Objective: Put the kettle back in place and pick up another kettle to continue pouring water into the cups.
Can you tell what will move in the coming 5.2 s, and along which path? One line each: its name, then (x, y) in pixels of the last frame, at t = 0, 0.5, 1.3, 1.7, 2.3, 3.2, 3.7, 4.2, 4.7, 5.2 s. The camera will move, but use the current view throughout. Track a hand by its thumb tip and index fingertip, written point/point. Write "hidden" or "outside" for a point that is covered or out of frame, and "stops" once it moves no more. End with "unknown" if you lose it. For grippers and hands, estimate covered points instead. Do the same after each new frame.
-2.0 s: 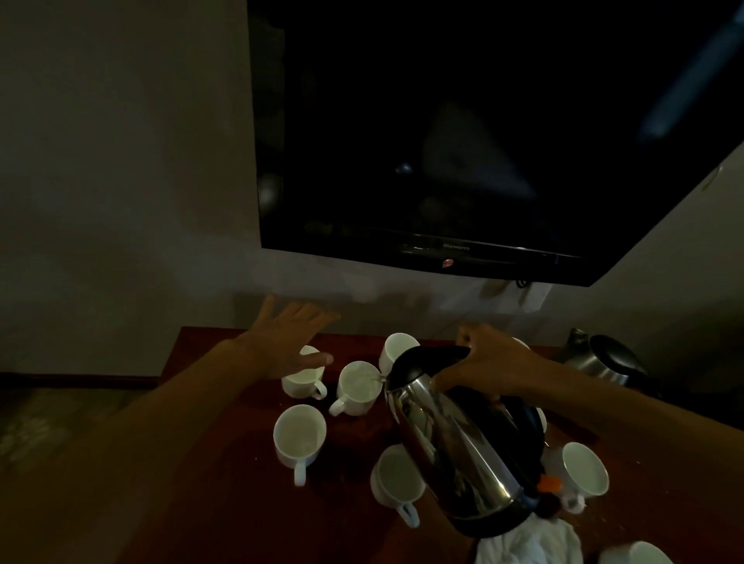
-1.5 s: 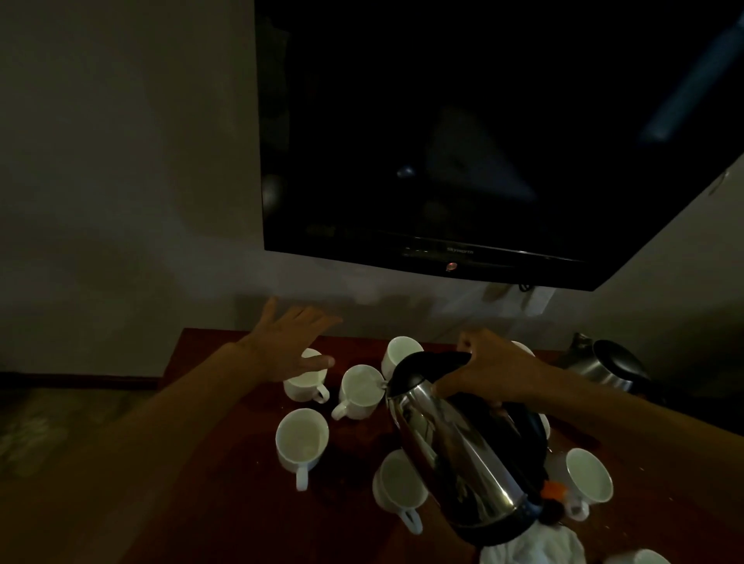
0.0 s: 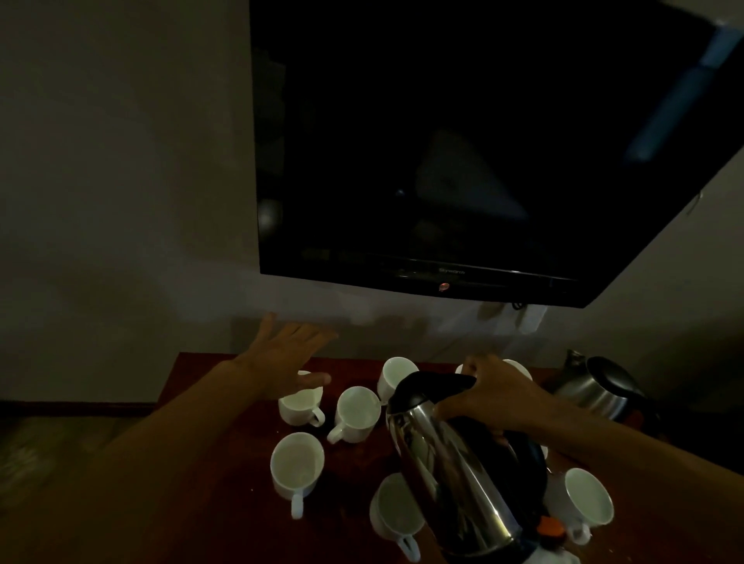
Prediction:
shiny steel kettle with orange switch: (463, 467) (445, 450) (381, 439) (373, 433) (368, 432) (369, 422) (368, 422) (366, 422) (367, 421) (387, 460)
left hand: (331, 373)/(338, 324) (333, 372)/(339, 325) (279, 379)/(283, 338) (271, 379)/(280, 337) (267, 391)/(282, 342) (272, 406)/(283, 353) stops
right hand: (435, 408)/(458, 390) (426, 390)/(456, 374) (356, 381)/(383, 358) (347, 378)/(371, 354) (341, 378)/(361, 354) (338, 374)/(354, 350) (336, 374)/(349, 349) (336, 375)/(348, 350) (342, 373)/(361, 350) (362, 402)/(386, 375)

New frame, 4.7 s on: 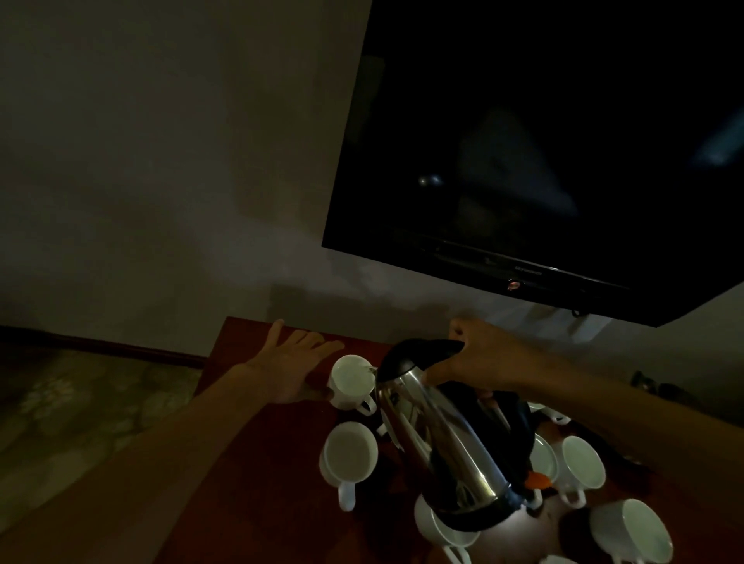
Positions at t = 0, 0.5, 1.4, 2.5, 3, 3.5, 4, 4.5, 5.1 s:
shiny steel kettle with orange switch: (451, 435) (482, 487) (474, 561) (471, 549) (470, 549) (477, 549) (477, 555) (475, 553) (469, 546)
left hand: (334, 391)/(343, 335) (342, 399)/(350, 339) (321, 461)/(335, 393) (325, 458)/(338, 391) (322, 467)/(337, 399) (322, 468)/(332, 399) (322, 477)/(333, 405) (317, 487)/(326, 412) (319, 488)/(332, 414)
right hand: (424, 377)/(446, 354) (457, 418)/(484, 391) (423, 476)/(438, 428) (420, 466)/(432, 438) (422, 470)/(431, 440) (428, 473)/(438, 435) (428, 480)/(440, 445) (426, 478)/(434, 435) (419, 476)/(430, 441)

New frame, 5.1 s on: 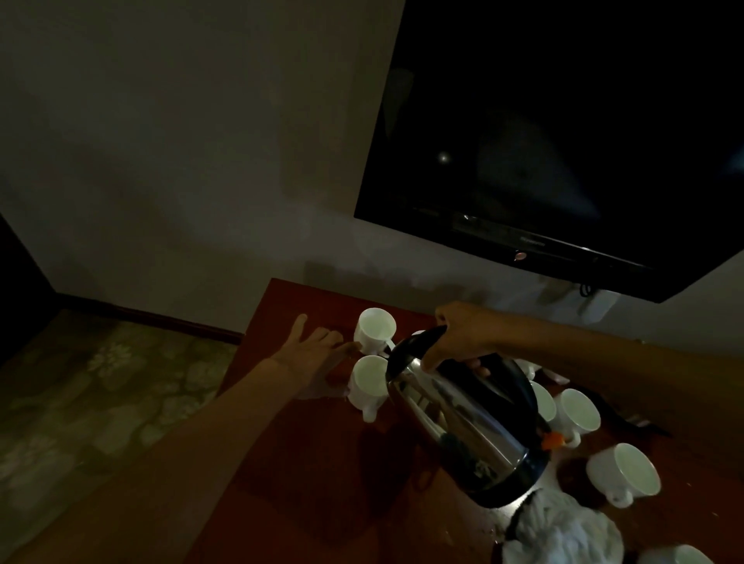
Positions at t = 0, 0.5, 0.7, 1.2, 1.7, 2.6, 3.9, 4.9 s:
shiny steel kettle with orange switch: (466, 419) (478, 422) (505, 433) (596, 505) (589, 518) (568, 491) (561, 463) (545, 445)
left hand: (349, 387)/(361, 337) (355, 383)/(366, 332) (376, 379)/(386, 328) (439, 411)/(447, 358) (448, 439)/(458, 386) (428, 427)/(442, 382) (434, 430)/(445, 384) (432, 430)/(447, 392)
right hand: (428, 365)/(439, 348) (455, 361)/(471, 339) (488, 366)/(512, 350) (573, 433)/(594, 410) (560, 449)/(571, 423) (529, 430)/(535, 399) (506, 413)/(501, 377) (484, 404)/(487, 383)

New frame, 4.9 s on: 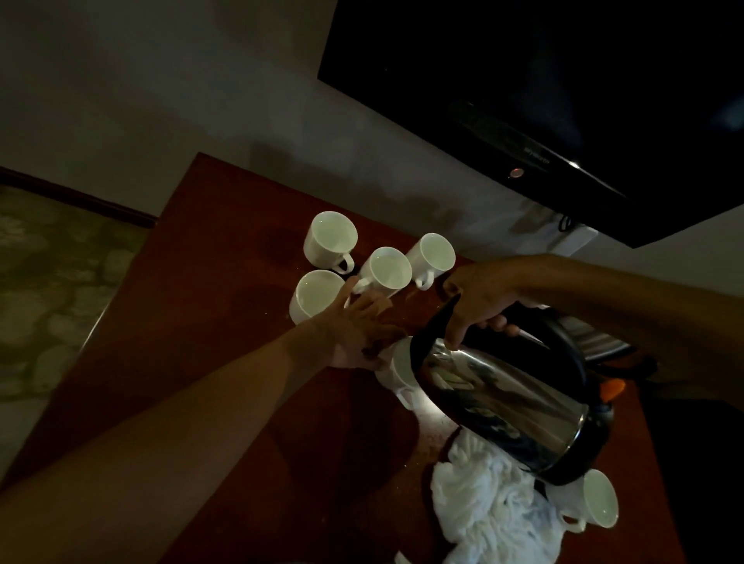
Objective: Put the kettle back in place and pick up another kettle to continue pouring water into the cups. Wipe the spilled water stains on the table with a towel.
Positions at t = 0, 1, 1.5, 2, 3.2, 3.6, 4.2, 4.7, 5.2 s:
shiny steel kettle with orange switch: (509, 393) (509, 419) (518, 419) (570, 423) outside (725, 375) (650, 336) (666, 340) (665, 348)
left hand: (384, 360)/(407, 321) (392, 359)/(406, 304) (429, 382)/(435, 319) (599, 394)/(573, 306) outside outside (698, 315)/(692, 290) (734, 330)/(721, 297) outside
right hand: (451, 344)/(455, 318) (508, 368)/(528, 335) (569, 403)/(590, 379) (657, 425)/(680, 410) outside outside (696, 343)/(705, 345) (719, 356)/(728, 357) outside

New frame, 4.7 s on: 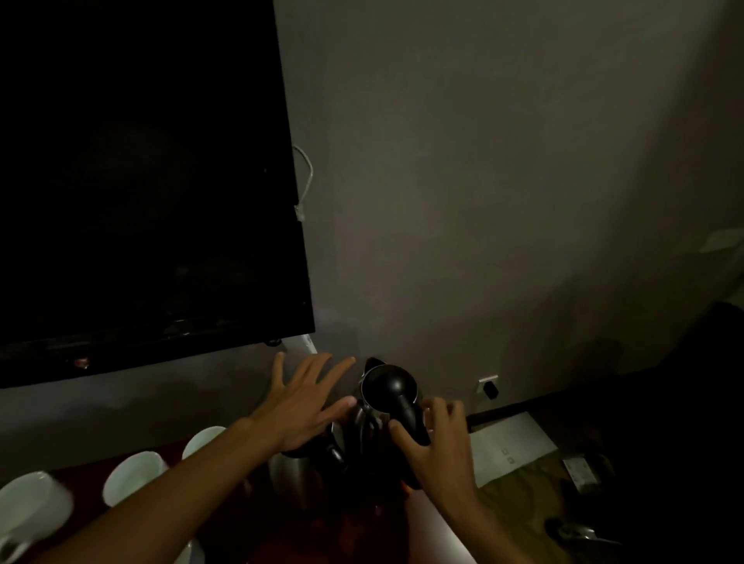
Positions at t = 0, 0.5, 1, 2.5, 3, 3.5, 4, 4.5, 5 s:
left hand: (351, 397)/(350, 354) (293, 526)/(293, 443) outside outside outside outside outside outside outside
right hand: (389, 425)/(414, 413) (334, 512)/(364, 470) outside outside outside/(289, 549) outside outside outside outside

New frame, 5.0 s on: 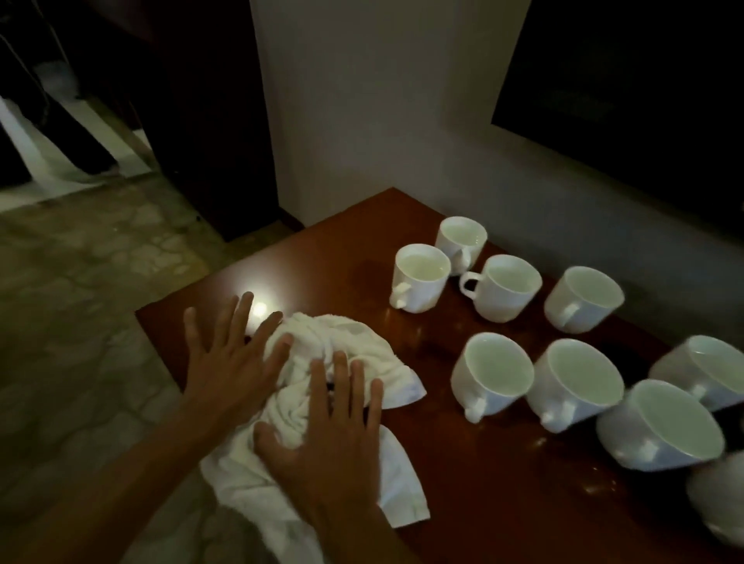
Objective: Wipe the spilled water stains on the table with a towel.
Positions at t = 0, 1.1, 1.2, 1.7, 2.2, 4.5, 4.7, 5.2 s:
white towel: (314, 424) (335, 278) (334, 278) (319, 314) (305, 389) hidden hidden hidden
white mug: (420, 277) (420, 277) (420, 277) (420, 277) (420, 277) (390, 238) (390, 232) (388, 210)
left hand: (284, 341)/(273, 315) (336, 224)/(336, 208) (337, 220)/(338, 210) (312, 240)/(320, 226) (293, 313)/(300, 284) unknown
right hand: (256, 420)/(318, 356) (306, 232)/(354, 223) (306, 231)/(355, 224) (284, 271)/(337, 252) (254, 353)/(321, 321) (368, 227)/(413, 203) (368, 222)/(414, 199) (370, 201)/(414, 184)

